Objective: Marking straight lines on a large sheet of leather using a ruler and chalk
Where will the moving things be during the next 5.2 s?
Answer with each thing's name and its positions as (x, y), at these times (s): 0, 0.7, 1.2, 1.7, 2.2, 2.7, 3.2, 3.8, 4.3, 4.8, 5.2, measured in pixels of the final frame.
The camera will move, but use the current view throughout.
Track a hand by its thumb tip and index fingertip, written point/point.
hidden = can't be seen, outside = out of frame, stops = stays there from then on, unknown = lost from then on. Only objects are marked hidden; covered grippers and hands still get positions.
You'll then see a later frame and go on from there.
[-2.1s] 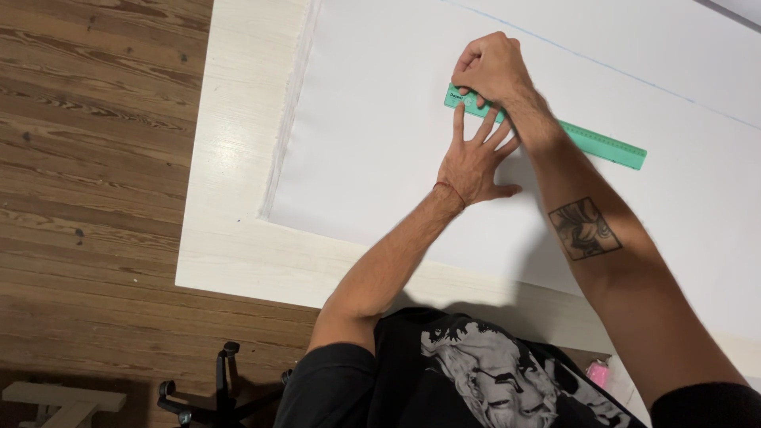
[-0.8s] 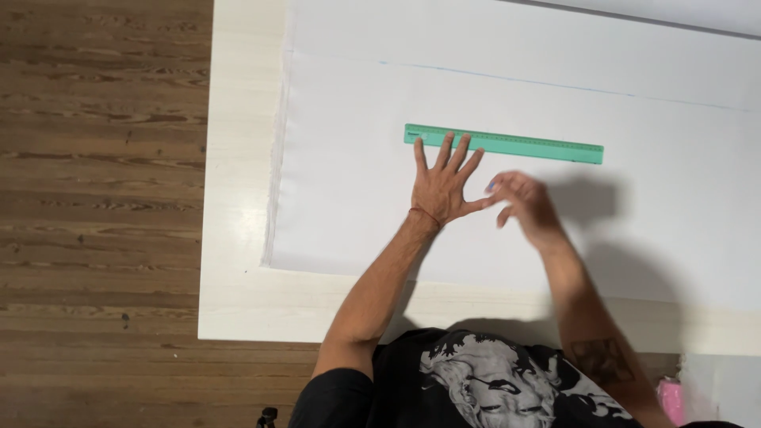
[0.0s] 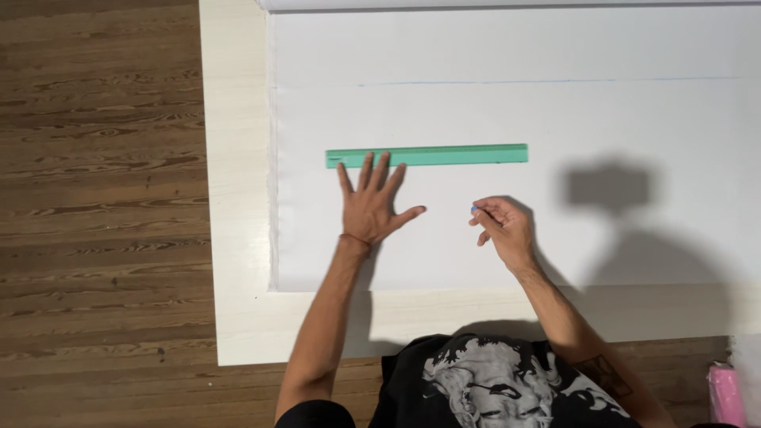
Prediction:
green plastic ruler: (427, 156) (405, 149) (412, 144) (417, 145) (419, 142) (414, 148) (416, 154) (411, 152) (413, 153) (414, 151) (419, 151)
left hand: (424, 210)/(404, 165) (398, 206)/(382, 160) (403, 201)/(387, 153) (402, 202)/(388, 155) (399, 200)/(387, 154) (399, 205)/(385, 165) (404, 207)/(391, 166) (406, 204)/(389, 167) (406, 205)/(390, 168) (406, 204)/(392, 161) (409, 205)/(397, 160)
right hand: (477, 211)/(475, 202) (406, 170)/(406, 168) (411, 164)/(412, 161) (411, 166)/(412, 164) (409, 163)/(408, 159) (344, 152)/(344, 144) (328, 146)/(327, 144) (329, 141)/(321, 144) (326, 142)/(322, 145) (328, 135)/(320, 139) (459, 207)/(460, 205)

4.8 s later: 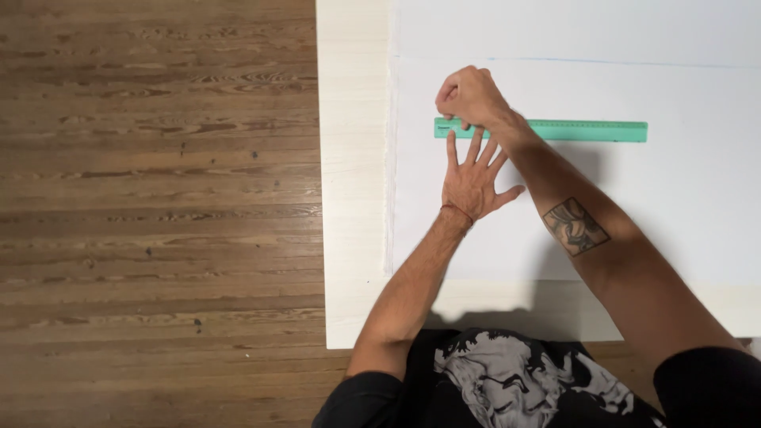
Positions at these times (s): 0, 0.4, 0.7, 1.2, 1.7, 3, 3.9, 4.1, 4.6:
green plastic ruler: (541, 130) (544, 129) (539, 147) (594, 219) (610, 169) outside outside outside outside
small blue chalk piece: hidden hidden (620, 263) (666, 304) (647, 320) outside hidden hidden hidden
left hand: (525, 186)/(511, 139) (525, 187)/(514, 138) (509, 194)/(509, 158) (559, 260)/(561, 229) (583, 223)/(574, 184) outside outside outside outside
right hand: (449, 107)/(438, 111) (579, 191)/(577, 189) (631, 267)/(629, 261) (669, 307)/(671, 297) (649, 326)/(650, 318) outside outside outside outside

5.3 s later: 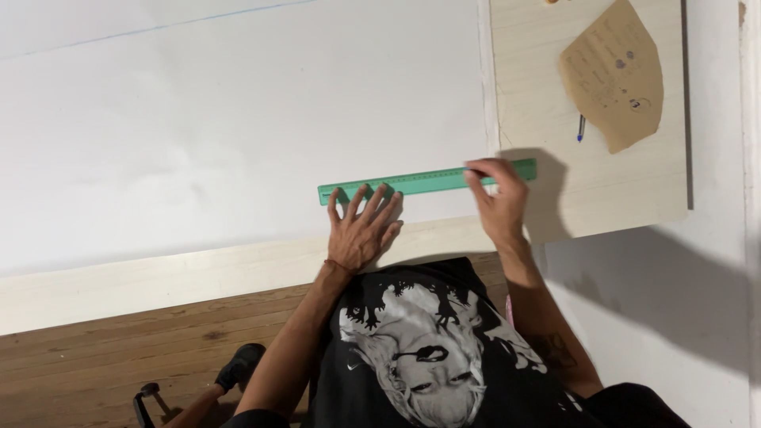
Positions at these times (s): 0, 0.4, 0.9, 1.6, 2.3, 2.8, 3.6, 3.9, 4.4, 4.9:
left hand: (399, 222)/(400, 195) (399, 223)/(400, 195) (399, 222)/(400, 194) (402, 224)/(402, 198) (405, 225)/(401, 197) (411, 239)/(404, 200) stops
right hand: (466, 171)/(467, 167) (407, 173)/(406, 167) (410, 172)/(410, 168) (412, 173)/(413, 171) (410, 169)/(409, 168) (355, 171)/(354, 165) (339, 177)/(341, 173) stops

